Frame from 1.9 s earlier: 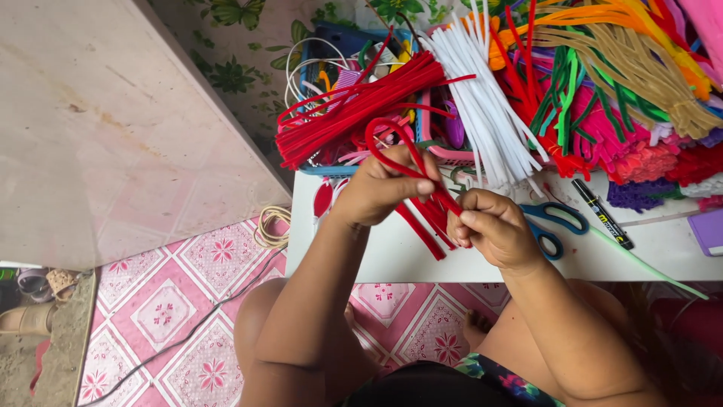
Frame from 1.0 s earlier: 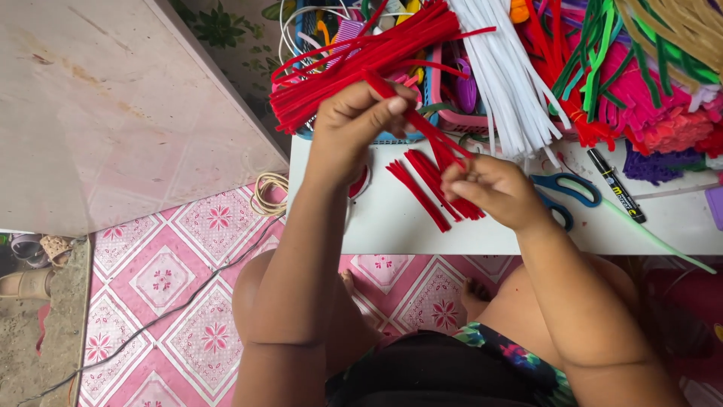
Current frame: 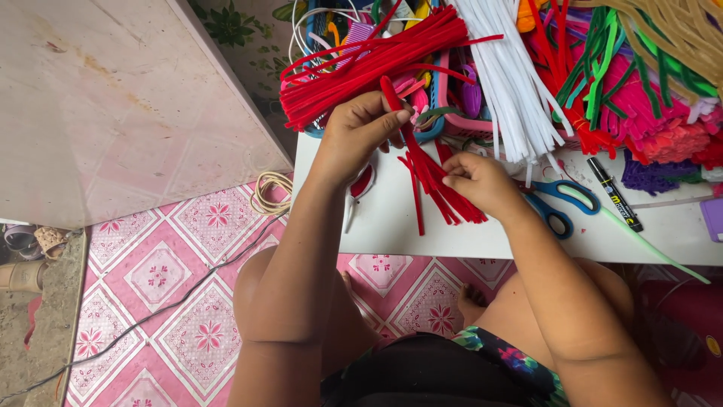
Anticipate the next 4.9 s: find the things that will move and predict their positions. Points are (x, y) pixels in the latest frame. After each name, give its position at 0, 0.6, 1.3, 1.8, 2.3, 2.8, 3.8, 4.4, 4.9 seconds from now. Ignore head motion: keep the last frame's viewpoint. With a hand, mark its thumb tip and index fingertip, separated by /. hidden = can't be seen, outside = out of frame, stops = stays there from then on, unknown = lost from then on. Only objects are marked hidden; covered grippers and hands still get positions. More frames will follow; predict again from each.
folded red pipe cleaner: (407, 133) (453, 143) (455, 149) (472, 175) (478, 201) (479, 199) (484, 167) (474, 160) (476, 154)
short red pipe cleaner piece: (445, 156) (496, 181) (487, 149) hidden hidden hidden hidden hidden hidden
left hand: (408, 114)/(403, 120) (458, 148)/(454, 148) (464, 143)/(456, 146) (459, 130)/(456, 100) (470, 195)/(477, 193) (472, 200)/(479, 193) (477, 154)/(477, 158) (480, 143)/(477, 145) (484, 141)/(482, 146)
right hand: (450, 181)/(445, 170) (477, 167)/(478, 166) (464, 165)/(459, 168) (477, 181)/(475, 190) (489, 205)/(498, 220) (490, 200)/(500, 216) (493, 158)/(491, 165) (459, 165)/(463, 185) (458, 178)/(448, 194)

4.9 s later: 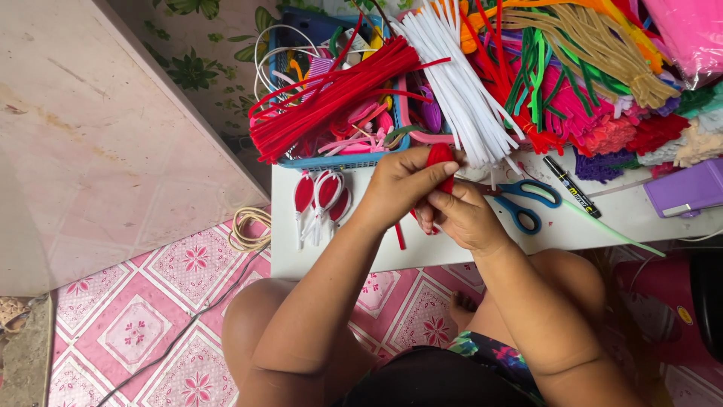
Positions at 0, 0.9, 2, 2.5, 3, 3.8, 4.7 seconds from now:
folded red pipe cleaner: (441, 167) (433, 185) (436, 178) (430, 167) (409, 147) (411, 147) (408, 157)
white pipe cleaner: hidden hidden (456, 121) (502, 146) (477, 254) (439, 186) (452, 193)
left hand: (445, 154)/(444, 159) (439, 191)/(437, 202) (455, 180)/(457, 178) (444, 168)/(442, 178) (425, 150)/(427, 147) (425, 150)/(425, 154) (403, 155)/(405, 151)
right hand: (428, 191)/(422, 207) (467, 90)/(465, 87) (457, 133)/(447, 137) (501, 108)/(488, 126) (448, 185)/(450, 202) (433, 178)/(435, 171) (535, 169)/(518, 176)

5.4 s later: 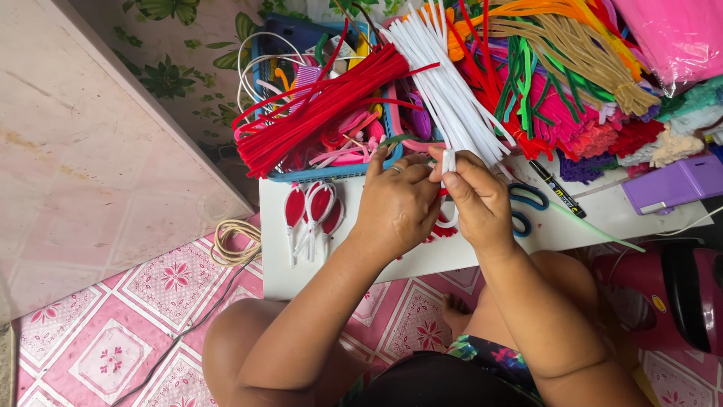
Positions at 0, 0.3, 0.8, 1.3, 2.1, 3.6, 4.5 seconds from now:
folded red pipe cleaner: (428, 189) (439, 198) (459, 215) (458, 227) (447, 249) (443, 234) (466, 199)
white pipe cleaner: (450, 198) (454, 199) (509, 138) (563, 177) (549, 171) (514, 263) (533, 239)
left hand: (440, 197)/(439, 187) (440, 197)/(439, 189) (472, 219)/(449, 239) (463, 233)/(442, 248) (466, 241)/(467, 246) (464, 218)/(469, 220) (468, 200)/(464, 198)
right hand: (447, 170)/(429, 159) (450, 165)/(433, 165) (536, 81)/(525, 76) (475, 220)/(477, 217) (478, 230)/(494, 231) (475, 219)/(471, 214) (474, 183)/(485, 192)

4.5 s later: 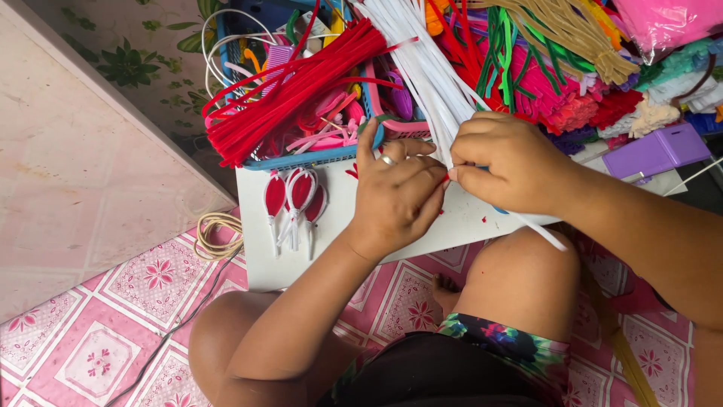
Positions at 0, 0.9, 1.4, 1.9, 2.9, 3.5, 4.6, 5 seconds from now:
folded red pipe cleaner: (446, 179) (428, 189) (438, 182) (446, 169) (422, 152) (414, 163) (418, 220) (416, 222)
white pipe cleaner: (514, 215) (402, 141) (436, 171) (434, 155) (417, 150) (416, 163) (418, 222) (421, 219)
left hand: (449, 179)/(445, 177) (435, 166)/(430, 167) (424, 178)/(420, 176) (434, 184)/(432, 181) (424, 166)/(415, 178) (425, 174)/(416, 157) (450, 217)/(453, 225) (450, 218)/(452, 223)
right hand: (454, 161)/(466, 170) (441, 176)/(441, 175) (450, 169)/(448, 174) (453, 148)/(451, 154) (405, 180)/(400, 197) (409, 190)/(414, 210) (447, 195)/(433, 189) (443, 192)/(441, 191)

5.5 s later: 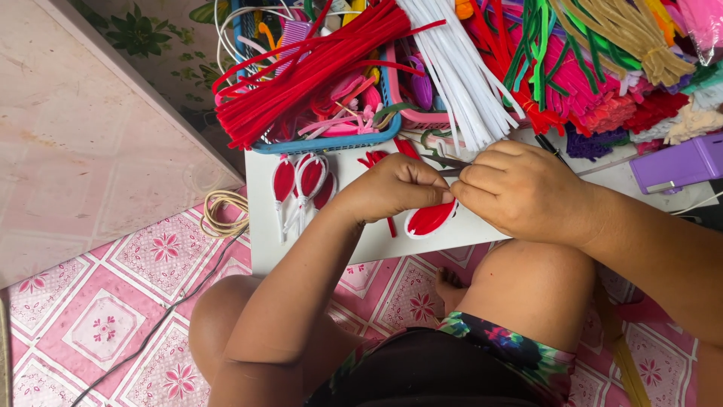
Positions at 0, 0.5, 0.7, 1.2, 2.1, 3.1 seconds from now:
folded red pipe cleaner: (432, 216) (433, 216) (438, 203) (433, 203) (465, 168) hidden
white pipe cleaner: (435, 222) (435, 219) (448, 191) (447, 188) (470, 162) (463, 179)
left hand: (447, 198)/(452, 200) (466, 203)/(468, 205) (456, 189)/(466, 204) (455, 183)/(466, 198) (458, 177)/(452, 185) (455, 188)/(435, 203)
right hand: (458, 188)/(463, 188) (462, 191)/(466, 191) (480, 176)/(480, 174) (483, 156)/(479, 158) (488, 187)/(489, 187) (465, 167)/(468, 163)

